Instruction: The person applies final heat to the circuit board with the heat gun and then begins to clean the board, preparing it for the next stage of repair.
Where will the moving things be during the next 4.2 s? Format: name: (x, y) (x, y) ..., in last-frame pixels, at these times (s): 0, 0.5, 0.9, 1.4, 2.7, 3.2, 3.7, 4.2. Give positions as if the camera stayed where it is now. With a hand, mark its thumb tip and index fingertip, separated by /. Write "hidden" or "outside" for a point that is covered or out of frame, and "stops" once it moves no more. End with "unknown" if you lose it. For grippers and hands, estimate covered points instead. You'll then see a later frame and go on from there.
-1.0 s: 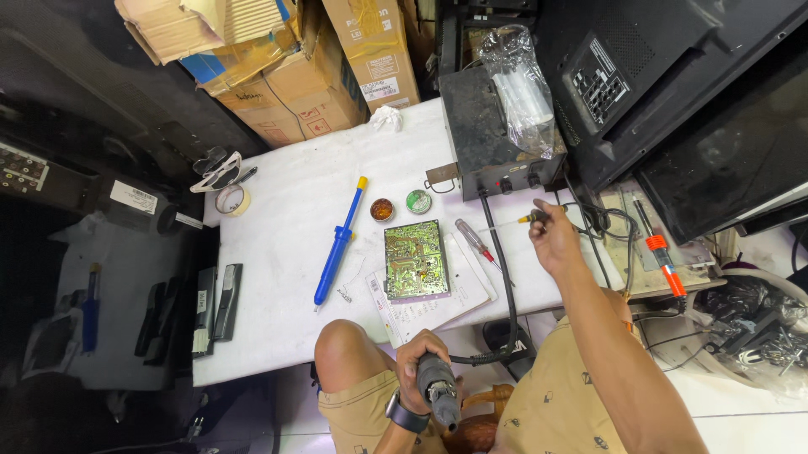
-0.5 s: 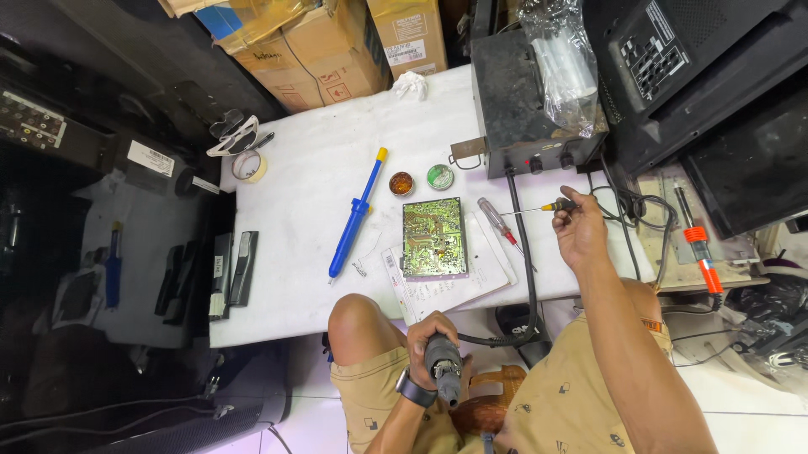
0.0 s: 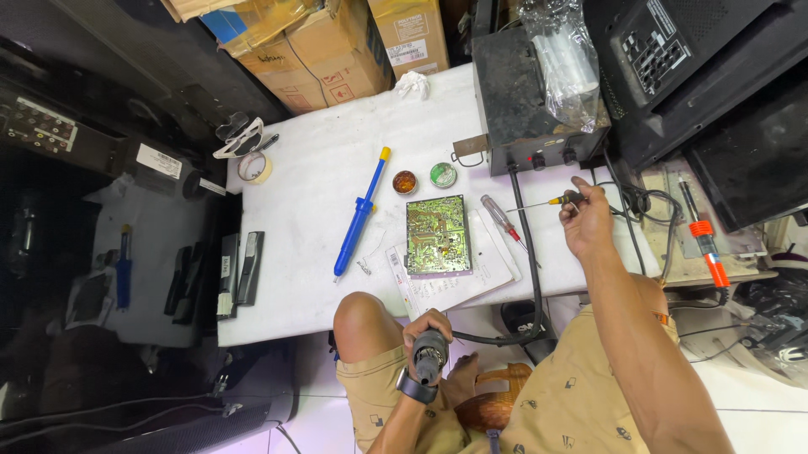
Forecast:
black heat gun with hose: (429, 353) (430, 352) (448, 363) (456, 367) (453, 358) (448, 361) (439, 359) (440, 356)
yellow and black screwdriver: (553, 202) (551, 204) (552, 198) (548, 199) (545, 201) (556, 212) (531, 253) (526, 240)
left hand: (404, 337)/(451, 339) (405, 336)/(449, 339) (432, 345)/(460, 349) (477, 342)/(465, 347) (463, 339)/(462, 345) (448, 342)/(460, 348) (415, 344)/(457, 345) (417, 346)/(459, 346)
right hand: (583, 189)/(575, 181) (581, 188)/(571, 178) (578, 178)/(576, 165) (573, 178)/(575, 163) (572, 181)/(576, 165) (587, 193)/(586, 172) (561, 231)/(549, 212) (547, 237)/(536, 224)

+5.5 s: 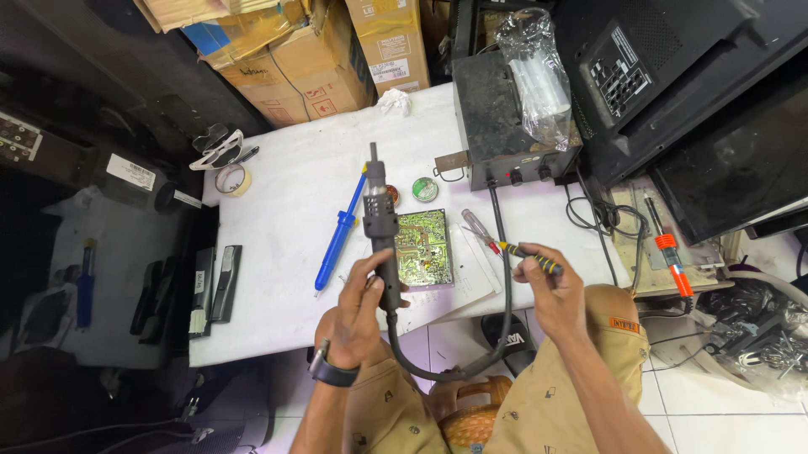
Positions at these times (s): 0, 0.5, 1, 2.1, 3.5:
black heat gun with hose: (380, 227) (388, 230) (383, 249) (392, 272) (390, 279)
yellow and black screwdriver: (510, 248) (495, 260) (491, 253) (461, 265) (464, 270)
left hand: (374, 286)/(388, 255) (402, 277)/(392, 244) (389, 284)/(376, 245) (387, 288)/(391, 266) (386, 292)/(389, 274)
right hand: (530, 260)/(527, 248) (511, 266)/(507, 256) (497, 258)/(494, 245) (471, 269)/(466, 259) (474, 270)/(469, 262)

